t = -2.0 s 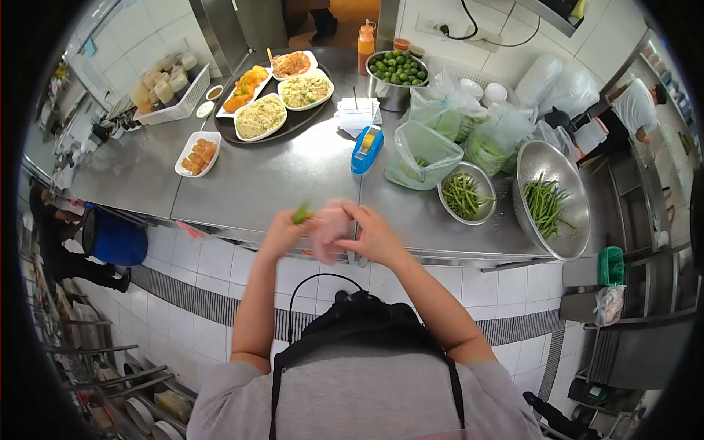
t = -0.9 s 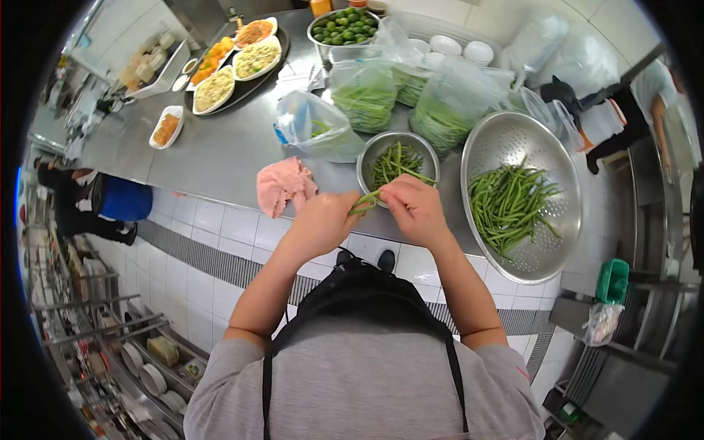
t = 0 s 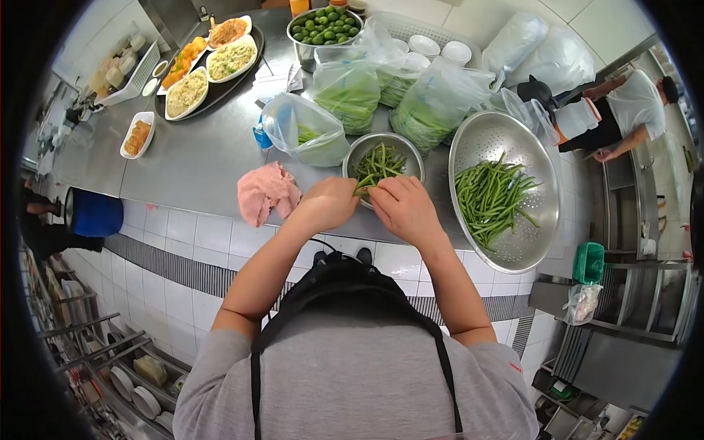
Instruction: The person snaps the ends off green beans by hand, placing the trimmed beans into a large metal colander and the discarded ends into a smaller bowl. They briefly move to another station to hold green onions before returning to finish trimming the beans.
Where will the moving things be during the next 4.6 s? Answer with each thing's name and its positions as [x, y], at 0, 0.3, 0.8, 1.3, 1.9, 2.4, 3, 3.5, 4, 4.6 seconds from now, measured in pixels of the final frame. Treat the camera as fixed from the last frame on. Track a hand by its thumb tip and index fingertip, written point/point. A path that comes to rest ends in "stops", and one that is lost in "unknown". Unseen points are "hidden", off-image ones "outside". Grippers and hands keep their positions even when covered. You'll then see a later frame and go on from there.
bunch of green beans: [362, 189] [374, 176] [369, 170] [376, 162] [363, 158] [373, 155] [363, 156] [372, 174] [383, 180] [370, 185]
left hand: [358, 192]/[350, 194] [381, 180]/[371, 196] [373, 153]/[386, 139] [378, 144]/[386, 139] [357, 134]/[363, 115] [370, 131]/[376, 110] [361, 129]/[366, 110] [391, 161]/[397, 175] [407, 174]/[406, 190] [393, 178]/[394, 196]
right hand: [378, 198]/[376, 191] [384, 176]/[383, 175] [391, 192]/[391, 189] [392, 185]/[398, 186] [401, 172]/[400, 172] [402, 183]/[396, 182] [399, 179]/[400, 169] [506, 207]/[504, 202] [468, 190]/[471, 192] [487, 171]/[490, 176]

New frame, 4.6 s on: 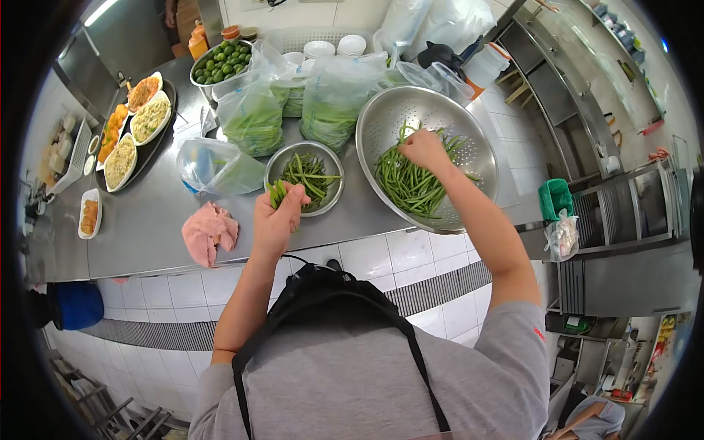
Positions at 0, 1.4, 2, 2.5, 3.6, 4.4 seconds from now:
bunch of green beans: [278, 195] [264, 184] [249, 178] [267, 164] [267, 168] [295, 173]
left hand: [295, 181]/[303, 197] [264, 191]/[257, 198] [248, 163]/[255, 179] [269, 152]/[278, 166] [258, 156]/[272, 165] [296, 177]/[295, 185]
right hand: [403, 145]/[409, 149] [294, 183]/[293, 181] [306, 174]/[299, 165] [302, 170]/[298, 169] [301, 176]/[297, 174] [403, 131]/[409, 129]

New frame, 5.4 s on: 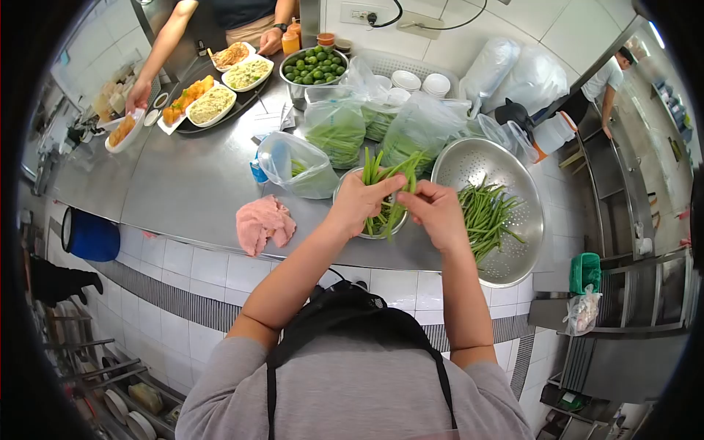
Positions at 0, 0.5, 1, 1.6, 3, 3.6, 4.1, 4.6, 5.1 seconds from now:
bunch of green beans: [382, 189] [362, 195] [365, 192] [353, 198] [344, 218] [342, 221] [339, 222] [345, 223] [340, 212]
left hand: [401, 176]/[397, 181] [371, 175]/[373, 184] [376, 185]/[383, 188] [368, 190]/[371, 193] [364, 217]/[364, 223] [354, 224]/[347, 230] [354, 221]/[346, 231] [358, 208]/[362, 219] [355, 207]/[354, 218]
right hand: [401, 194]/[403, 201] [408, 195]/[411, 176] [406, 172]/[406, 166] [417, 191]/[415, 186] [387, 215]/[387, 207] [378, 226]/[373, 208] [371, 224]/[374, 223] [389, 196]/[386, 200] [375, 215]/[370, 205]

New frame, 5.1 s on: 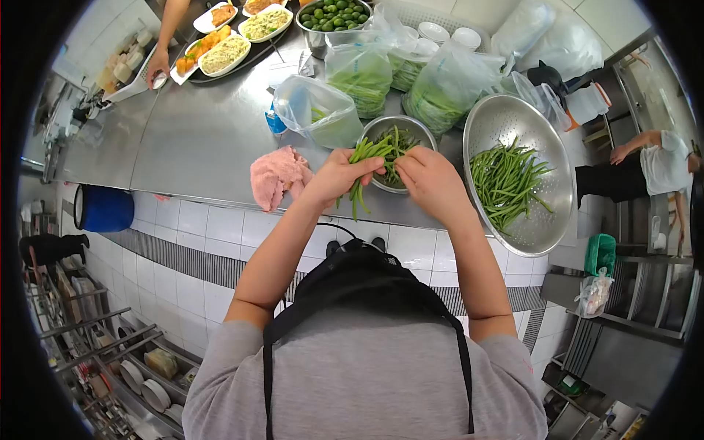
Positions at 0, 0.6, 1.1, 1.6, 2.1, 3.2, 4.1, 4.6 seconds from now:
bunch of green beans: [366, 162] [367, 144] [373, 151] [379, 145] [371, 140] [222, 96] [331, 112] [331, 111]
open clear plastic bag with a few beans: [316, 112] [316, 112] [316, 112] [316, 112] [316, 112] [316, 112] [333, 117] [327, 109]
left hand: [383, 157]/[380, 169] [379, 128]/[379, 143] [376, 127]/[381, 134] [385, 123]/[389, 131] [379, 122]/[387, 130] [235, 82]/[256, 94] [313, 115]/[321, 102] [327, 160]/[320, 171]
right hand: [405, 166]/[400, 155] [416, 162]/[419, 145] [403, 172]/[412, 170] [423, 173]/[423, 164] [403, 177]/[402, 175] [396, 145]/[405, 128] [358, 94]/[362, 93] [557, 141]/[553, 139]

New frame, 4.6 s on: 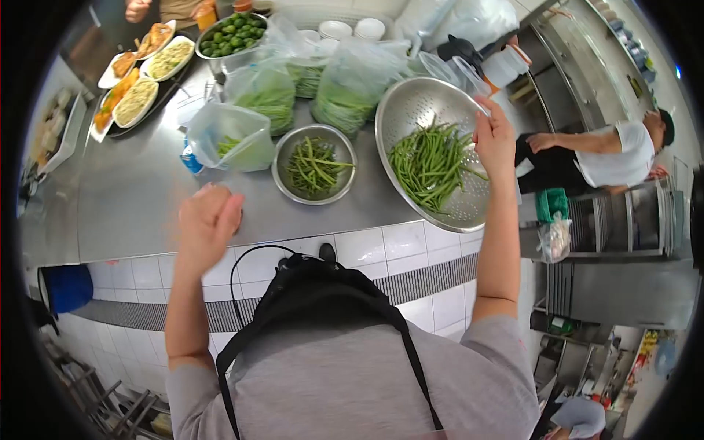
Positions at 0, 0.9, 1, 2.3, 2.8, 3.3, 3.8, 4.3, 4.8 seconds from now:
bunch of green beans: hidden hidden hidden [365, 166] [365, 176] [359, 187] [352, 190] [348, 177] [389, 170]
left hand: [238, 198]/[236, 209] [346, 244]/[353, 234] [345, 245]/[351, 235] [380, 171]/[384, 179] [383, 171]/[393, 181] [367, 166]/[378, 172] [363, 178]/[370, 186] [362, 166]/[376, 182] [403, 162]/[407, 181]
right hand: [475, 113]/[470, 112] [410, 148]/[409, 145] [397, 149]/[397, 145] [449, 186]/[443, 181] [458, 169]/[458, 168] [449, 189]/[444, 179] [448, 204]/[449, 202] [490, 176]/[493, 174] [442, 167]/[443, 161]

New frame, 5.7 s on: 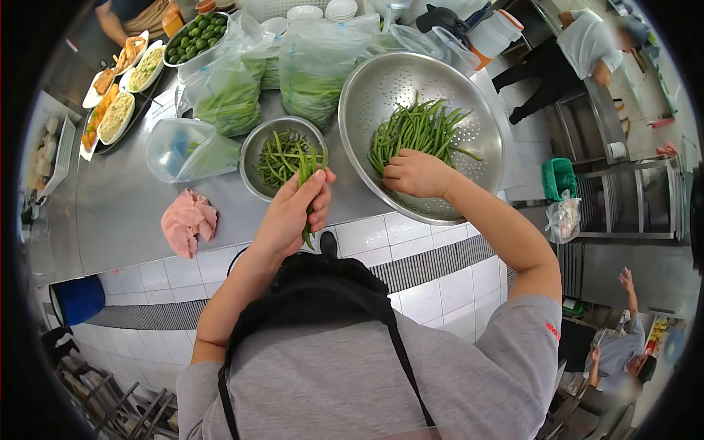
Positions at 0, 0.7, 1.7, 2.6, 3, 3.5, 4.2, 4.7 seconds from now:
bunch of green beans: [307, 183] [330, 165] [305, 180] [329, 201] [266, 165] [266, 172] [254, 206] [243, 209]
left hand: [319, 170]/[332, 179] [344, 145]/[359, 149] [324, 169]/[332, 175] [322, 189]/[330, 173] [284, 163]/[286, 161] [285, 171]/[293, 171] [264, 219]/[258, 220] [247, 225]/[234, 229]
right hand: [397, 182]/[395, 181] [396, 154]/[399, 152] [406, 182]/[408, 184] [351, 192]/[357, 196] [327, 168]/[327, 169] [299, 192]/[304, 179] [298, 221]/[298, 215] [279, 232]/[279, 227]

